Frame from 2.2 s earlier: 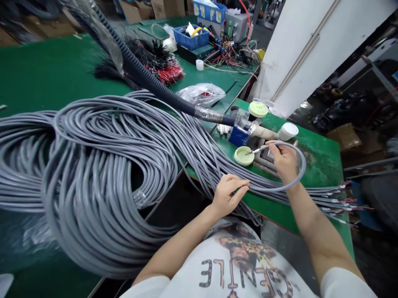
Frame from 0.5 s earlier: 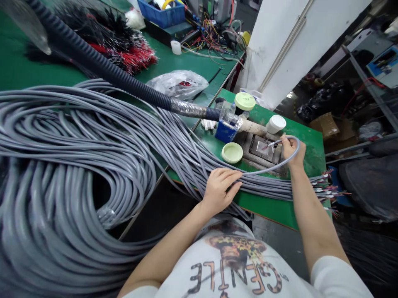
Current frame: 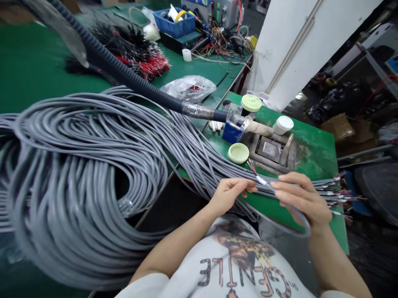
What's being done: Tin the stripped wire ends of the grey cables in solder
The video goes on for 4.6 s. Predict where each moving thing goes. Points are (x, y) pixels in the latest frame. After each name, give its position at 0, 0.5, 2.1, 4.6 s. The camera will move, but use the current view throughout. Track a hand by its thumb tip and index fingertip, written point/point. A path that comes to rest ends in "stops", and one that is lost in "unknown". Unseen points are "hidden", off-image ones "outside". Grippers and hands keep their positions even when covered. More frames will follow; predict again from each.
grey cable with stripped wire ends: (297, 214) (259, 209) (256, 202) hidden
left hand: (248, 182)/(256, 186) (249, 187)/(250, 187) (248, 179)/(243, 183) (270, 196)/(270, 195)
right hand: (281, 201)/(276, 195) (273, 221)/(259, 216) (269, 216)/(257, 210) (297, 263)/(299, 275)

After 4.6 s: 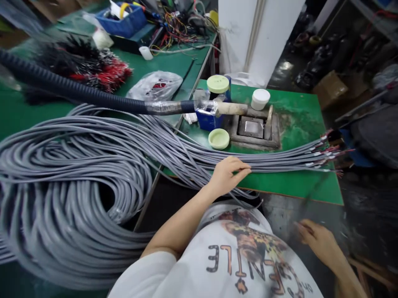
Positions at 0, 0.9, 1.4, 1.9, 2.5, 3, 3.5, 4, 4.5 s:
grey cable with stripped wire ends: hidden (321, 173) (252, 176) (247, 169) (245, 173) (244, 178) (256, 163) (248, 154) (258, 168)
left hand: (249, 171)/(252, 170) (258, 195)/(259, 182) (248, 177)/(250, 173) (233, 162)/(234, 163) (226, 159)/(228, 165) (224, 165)/(228, 169) (244, 159)/(242, 160) (231, 154)/(231, 155) (226, 166)/(230, 163)
right hand: (296, 225)/(300, 235) (316, 178)/(300, 172) (249, 181)/(248, 182) (249, 176)/(251, 181) (247, 177)/(246, 181) (247, 183)/(246, 187) (241, 160)/(240, 150) (235, 152)/(237, 156) (220, 128)/(227, 134)

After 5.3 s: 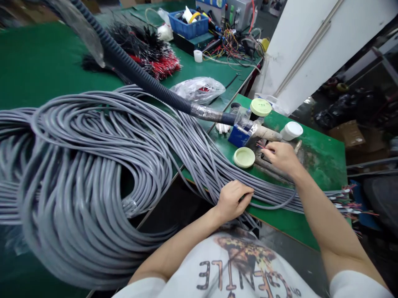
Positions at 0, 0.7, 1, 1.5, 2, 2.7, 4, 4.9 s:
grey cable with stripped wire ends: (289, 200) (299, 202) (298, 200) (279, 204) (298, 201) (298, 212) (294, 225) (296, 231)
left hand: (251, 195)/(255, 194) (250, 197)/(254, 195) (250, 197)/(254, 195) (251, 197)/(255, 195) (251, 197)/(255, 195) (258, 182)/(258, 176) (263, 185)/(268, 181) (259, 186)/(264, 184)
right hand: (263, 150)/(265, 154) (284, 155)/(285, 158) (276, 153)/(279, 161) (248, 154)/(251, 156) (282, 154)/(283, 158) (277, 159)/(280, 171) (261, 179)/(258, 170) (280, 189)/(276, 188)

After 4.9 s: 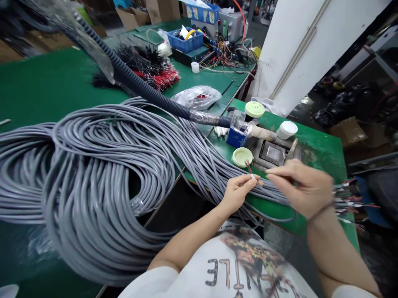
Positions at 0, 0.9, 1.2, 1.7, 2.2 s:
grey cable with stripped wire ends: (289, 219) (265, 206) (274, 207) (310, 175) (292, 165)
left hand: (256, 181)/(261, 180) (245, 175)/(252, 176) (248, 174)/(257, 176) (250, 194)/(255, 190) (245, 197)/(250, 189)
right hand: (270, 180)/(267, 178) (264, 190)/(251, 187) (259, 189)/(251, 187) (273, 150)/(267, 147) (254, 143)/(250, 143)

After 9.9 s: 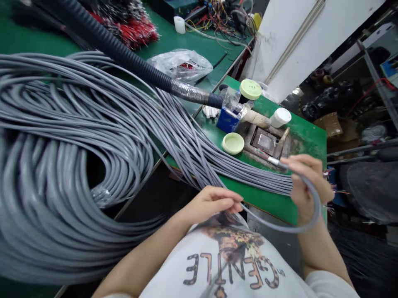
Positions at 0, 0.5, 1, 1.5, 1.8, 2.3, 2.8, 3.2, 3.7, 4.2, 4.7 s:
grey cable with stripped wire ends: (314, 195) (257, 203) (256, 204) (256, 195) (255, 195) (254, 198) (283, 243) hidden hidden hidden hidden
grey cable with stripped wire ends: hidden hidden hidden hidden hidden hidden hidden (256, 214) (283, 198) (265, 199) (261, 206)
left hand: (235, 202)/(242, 201) (249, 184)/(249, 188) (250, 186)/(243, 189) (249, 184)/(246, 186) (250, 183)/(247, 186) (253, 192)/(253, 192) (262, 178)/(261, 175) (266, 178)/(263, 176) (263, 199)/(262, 198) (259, 180)/(253, 181) (254, 182)/(253, 188)
right hand: (291, 175)/(287, 165) (263, 212)/(255, 212) (264, 211)/(257, 209) (254, 195)/(250, 195) (254, 196)/(250, 195) (254, 197)/(249, 199) (295, 247)/(295, 256) (269, 208)/(256, 205) (282, 204)/(271, 195) (261, 206)/(252, 199) (258, 213)/(247, 205)

